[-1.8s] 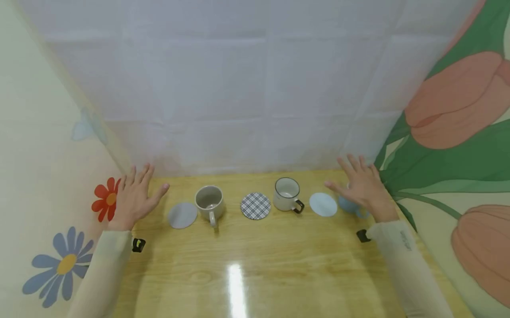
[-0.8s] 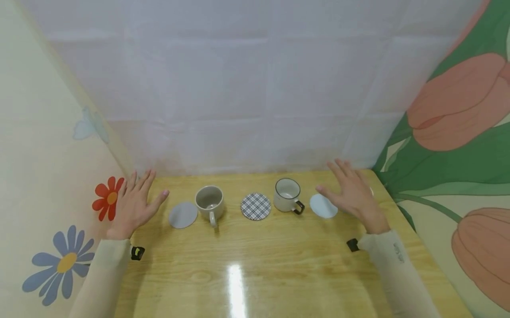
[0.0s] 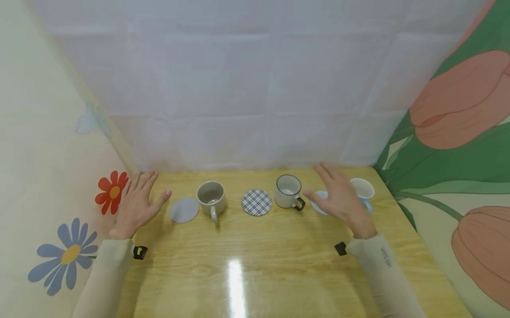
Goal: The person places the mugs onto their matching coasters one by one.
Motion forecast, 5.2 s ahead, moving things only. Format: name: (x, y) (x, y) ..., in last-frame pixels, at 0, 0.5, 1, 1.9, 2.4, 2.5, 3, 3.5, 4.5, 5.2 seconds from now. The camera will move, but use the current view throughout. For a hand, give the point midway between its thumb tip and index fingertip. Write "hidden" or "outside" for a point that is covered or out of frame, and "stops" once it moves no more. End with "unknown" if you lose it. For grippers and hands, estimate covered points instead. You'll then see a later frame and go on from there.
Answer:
left hand: (165, 183) (165, 187) (166, 188) (166, 193) (168, 195) (168, 196) (169, 200) (171, 204) (179, 209) (181, 211)
right hand: (315, 177) (307, 182) (301, 184) (287, 191) (278, 197) (276, 199) (269, 204) (267, 206) (256, 213) (249, 215)

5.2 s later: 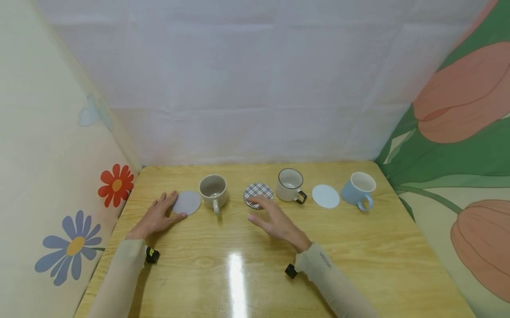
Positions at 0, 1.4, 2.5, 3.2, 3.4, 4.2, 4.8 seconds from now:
right hand: (251, 208) (236, 210) (223, 213) (217, 214) stops

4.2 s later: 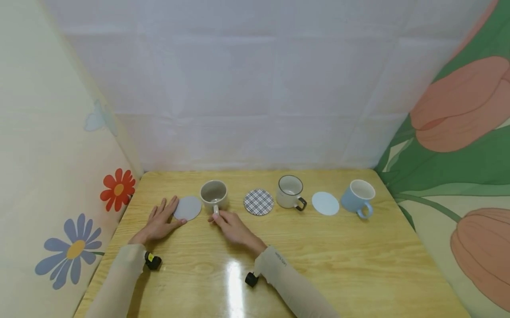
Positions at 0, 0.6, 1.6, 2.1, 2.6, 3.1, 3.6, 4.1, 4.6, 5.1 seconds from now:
beige mug with pale handle: (214, 196) (215, 196) (215, 196) (214, 194) (210, 193) (206, 191) (200, 192) (195, 192) stops
right hand: (213, 219) (215, 219) (214, 220) (213, 218) (211, 218) (205, 216) (198, 219) (193, 220) (189, 219) (189, 217)

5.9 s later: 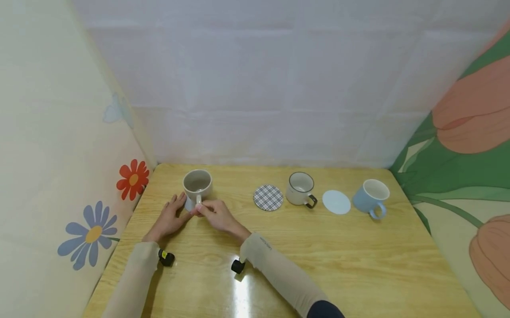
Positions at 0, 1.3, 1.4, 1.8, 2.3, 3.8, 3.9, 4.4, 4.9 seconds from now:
left hand: (192, 202) (192, 203) (192, 203) (192, 203) (192, 203) (193, 203) (193, 204) (186, 205) (179, 197)

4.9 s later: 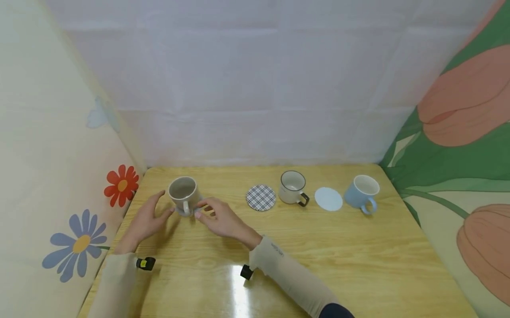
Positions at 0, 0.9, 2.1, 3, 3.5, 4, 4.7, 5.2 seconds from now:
left hand: (170, 201) (177, 195) (200, 194) (220, 190) (231, 192) unknown
right hand: (198, 212) (216, 205) (242, 203) (259, 200) (270, 197) (281, 194) (297, 191) (304, 192)

